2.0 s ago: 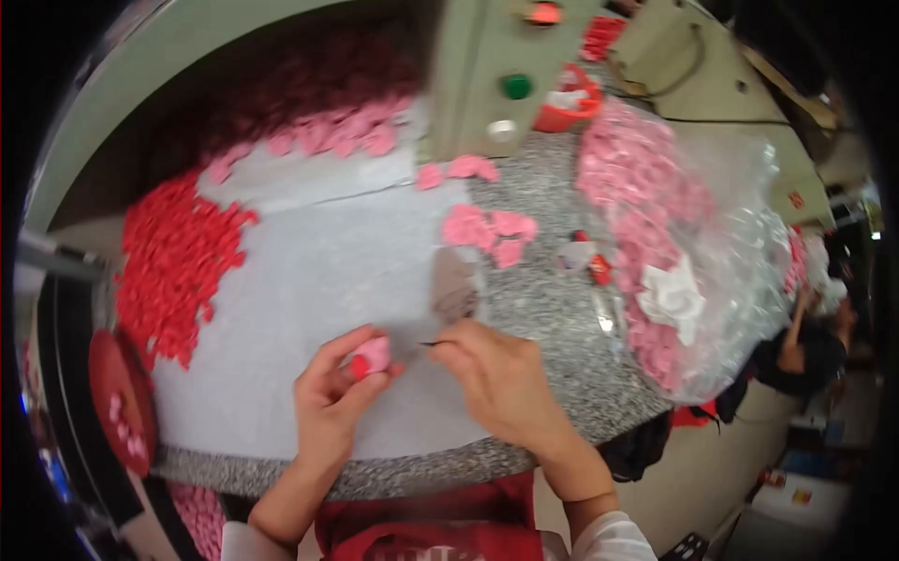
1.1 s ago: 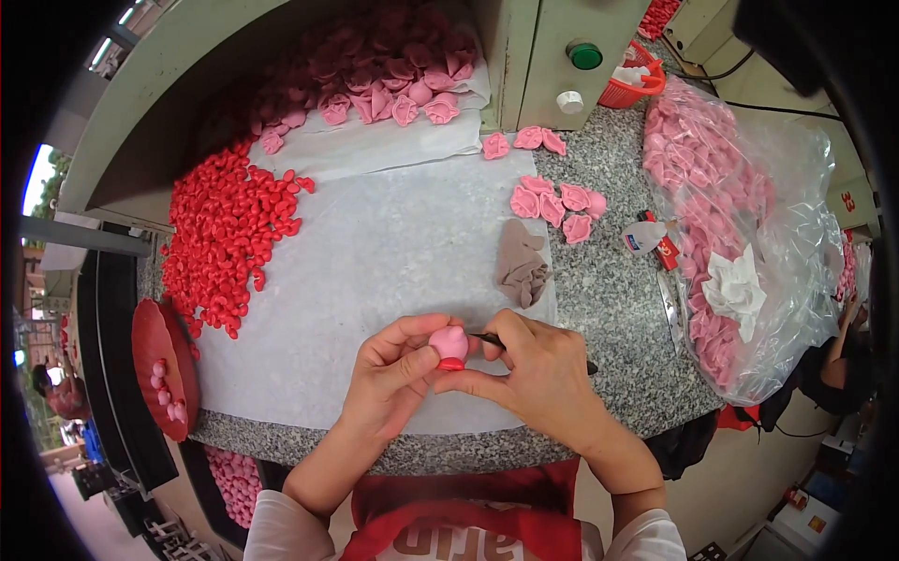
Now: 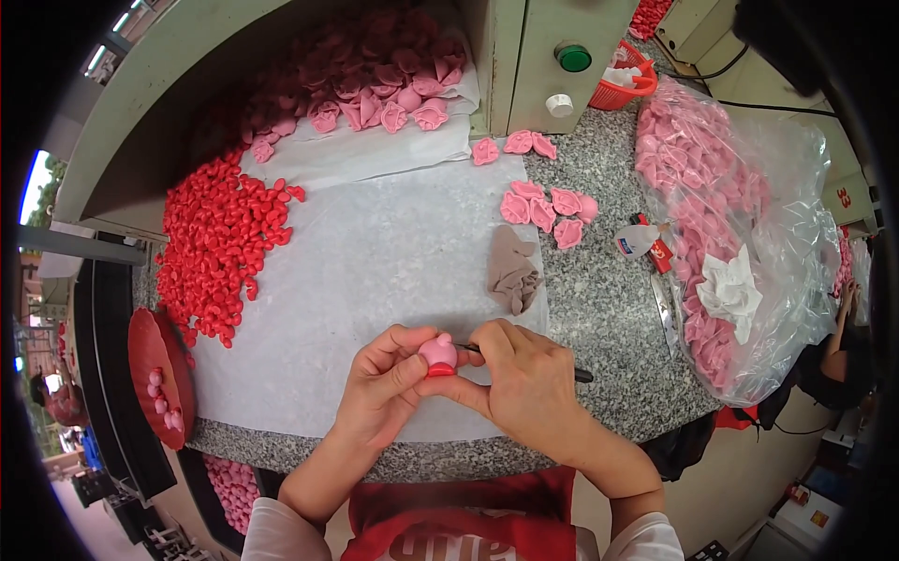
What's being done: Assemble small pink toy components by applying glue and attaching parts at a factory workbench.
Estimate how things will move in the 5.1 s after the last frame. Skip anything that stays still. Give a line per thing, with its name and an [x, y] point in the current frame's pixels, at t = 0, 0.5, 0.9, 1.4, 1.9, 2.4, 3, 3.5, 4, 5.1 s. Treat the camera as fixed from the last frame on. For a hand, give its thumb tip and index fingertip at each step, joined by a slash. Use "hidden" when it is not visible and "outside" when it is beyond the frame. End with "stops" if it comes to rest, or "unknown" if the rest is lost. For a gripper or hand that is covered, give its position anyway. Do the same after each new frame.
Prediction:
pink round toy figure with red feet: [438, 355] [437, 357] [438, 356] [438, 360] [438, 359] [437, 359] [439, 359] [439, 362] [439, 352] [403, 347]
left hand: [419, 361]/[434, 328] [415, 360]/[428, 334] [414, 359]/[429, 334] [413, 361]/[433, 336] [413, 364]/[430, 333] [414, 361]/[428, 333] [417, 362]/[429, 332] [417, 366]/[429, 337] [418, 360]/[432, 329] [394, 330]/[396, 332]
right hand: [434, 384]/[485, 355] [429, 389]/[479, 357] [429, 389]/[481, 358] [429, 390]/[481, 357] [431, 390]/[482, 360] [431, 390]/[483, 360] [432, 387]/[482, 358] [433, 392]/[481, 361] [433, 380]/[484, 354] [412, 374]/[444, 341]

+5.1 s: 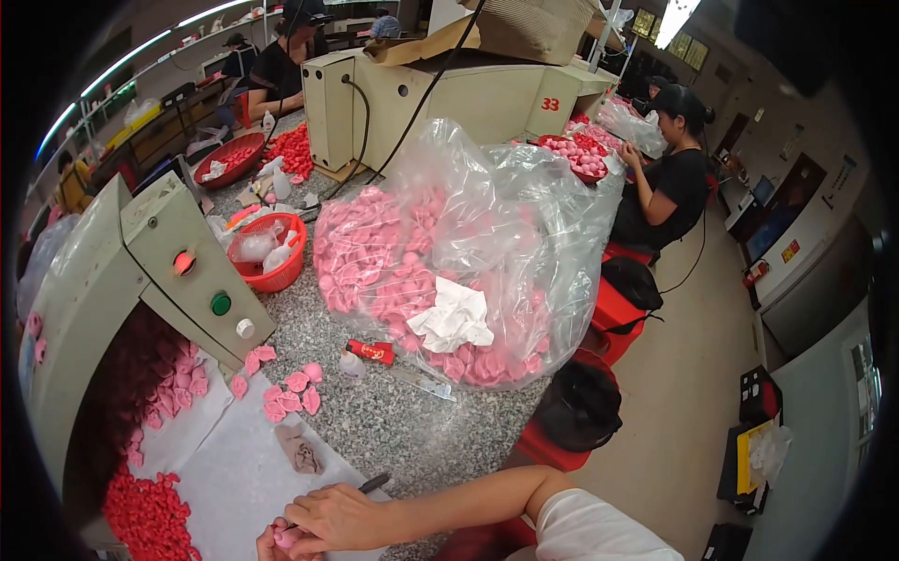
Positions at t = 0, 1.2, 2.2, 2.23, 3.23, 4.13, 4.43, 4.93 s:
pink round toy figure with red feet: [285, 536] [293, 534] [293, 539] [294, 541] [305, 551] [308, 557] stops
black-handled trimming knife: [346, 502] [349, 502] [339, 508] [338, 511] [345, 520] stops
left hand: [271, 529]/[275, 530] [266, 525]/[278, 534] [255, 525]/[300, 523] [255, 528]/[300, 526] [270, 546]/[307, 534] [277, 552]/[308, 541] [283, 552]/[307, 541] [284, 549]/[303, 540]
right hand: [295, 547]/[300, 518] [298, 550]/[303, 522] [323, 555]/[323, 521] [324, 557]/[323, 524] outside/[328, 538] outside/[336, 543] stops

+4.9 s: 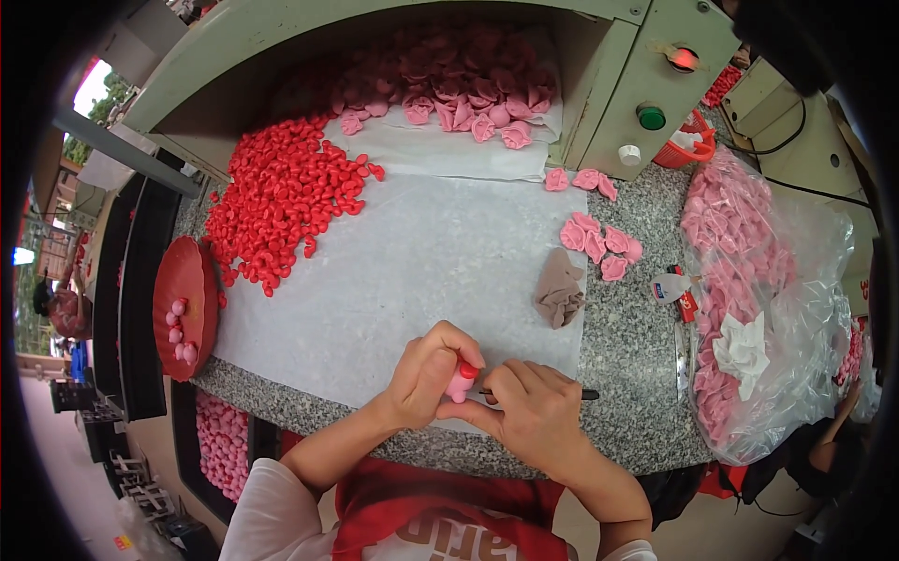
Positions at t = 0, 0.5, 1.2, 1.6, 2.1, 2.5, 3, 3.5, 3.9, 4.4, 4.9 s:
pink round toy figure with red feet: [461, 381] [461, 380] [461, 378] [461, 376] [464, 373] [465, 372] [463, 374] [463, 371] [466, 367] [481, 349] [484, 352]
black-handled trimming knife: [537, 393] [535, 394] [539, 393] [539, 392] [539, 391] [538, 390] [540, 390] [541, 391] [546, 390] [539, 370] [543, 369]
right hand: [446, 408]/[501, 396] [446, 408]/[501, 398] [447, 407]/[502, 399] [447, 408]/[503, 398] [450, 404]/[506, 393] [448, 403]/[502, 391] [449, 402]/[502, 390] [448, 401]/[504, 391] [455, 397]/[510, 391] [484, 381]/[520, 373] [464, 394]/[519, 359]

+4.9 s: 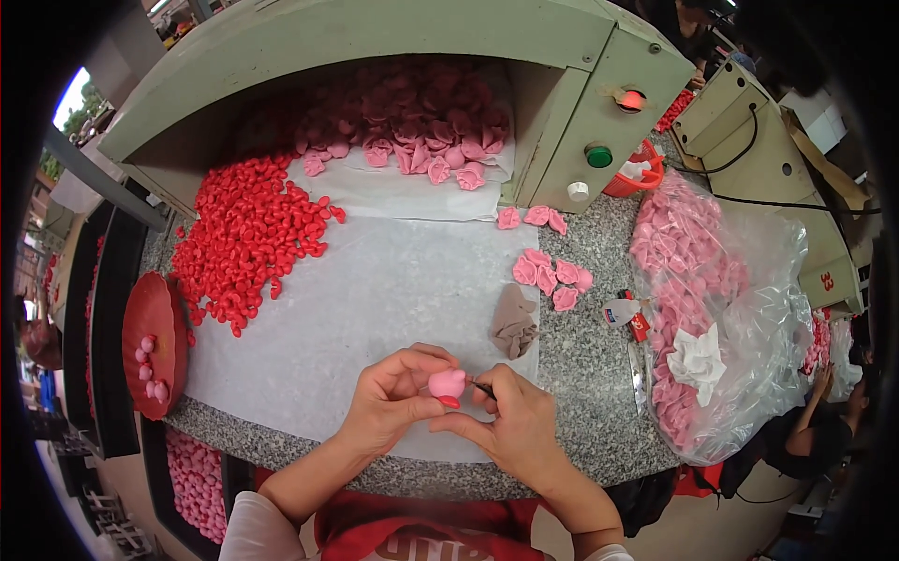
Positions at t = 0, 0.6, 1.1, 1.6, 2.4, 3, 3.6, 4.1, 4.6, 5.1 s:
pink round toy figure with red feet: [447, 386] [444, 386] [444, 387] [445, 386] [430, 365] [430, 365] [430, 365] [438, 360] [444, 386] [432, 393]
black-handled trimming knife: [503, 397] [504, 399] [503, 403] [504, 400] [516, 388] [519, 386] [523, 383] [541, 387] [522, 393] [507, 406]
left hand: [440, 411]/[442, 367] [441, 409]/[444, 366] [440, 411]/[443, 367] [442, 409]/[445, 366] outside outside [515, 559]/[539, 554] [434, 385]/[445, 356] [427, 373]/[458, 363] [417, 371]/[451, 376]
right hand: [431, 425]/[479, 390] [430, 426]/[479, 391] [429, 427]/[478, 392] [431, 425]/[480, 391] [491, 372]/[495, 354] [497, 368]/[502, 354] [502, 362]/[507, 348] [539, 345]/[537, 333] [469, 394]/[500, 378] [435, 420]/[471, 404]

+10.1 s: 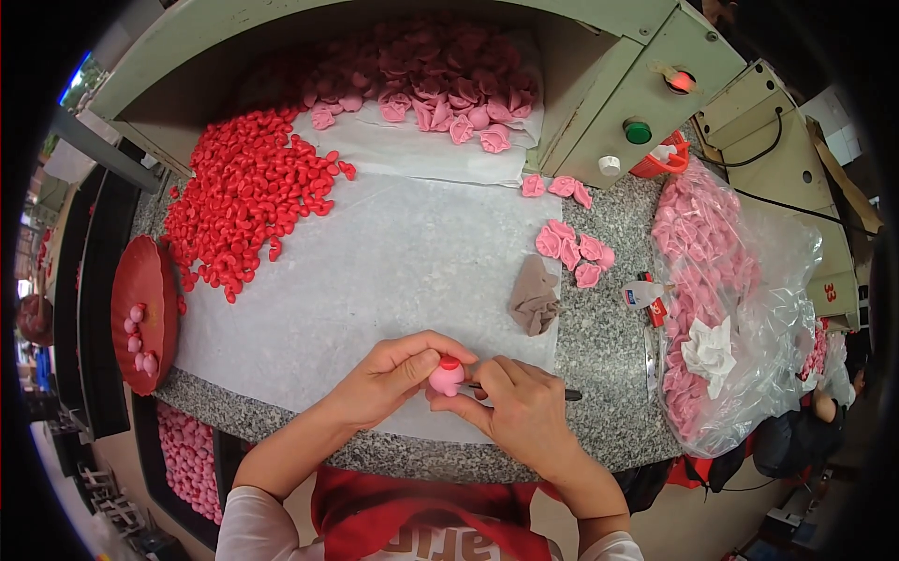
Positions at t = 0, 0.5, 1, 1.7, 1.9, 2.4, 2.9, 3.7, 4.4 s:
pink round toy figure with red feet: [447, 374] [444, 376] [445, 374] [444, 375] [447, 363] [442, 353] [443, 355] [442, 357] [427, 335]
black-handled trimming knife: [521, 390] [520, 389] [521, 390] [520, 389] [523, 387] [577, 350] [590, 336] [494, 376] [614, 359]
left hand: [434, 351]/[465, 359] [431, 354]/[462, 360] [431, 353]/[464, 359] [432, 352]/[465, 357] [431, 345]/[461, 345] [445, 376]/[437, 346] [444, 377]/[440, 349] [444, 376]/[439, 342] [403, 330]/[421, 305]
right hand: [439, 403]/[485, 385] [439, 406]/[485, 391] [440, 404]/[484, 389] [437, 402]/[487, 393] [447, 399]/[495, 387] [559, 319]/[561, 306] [575, 316]/[580, 282] [464, 378]/[474, 359] [613, 345]/[631, 319]

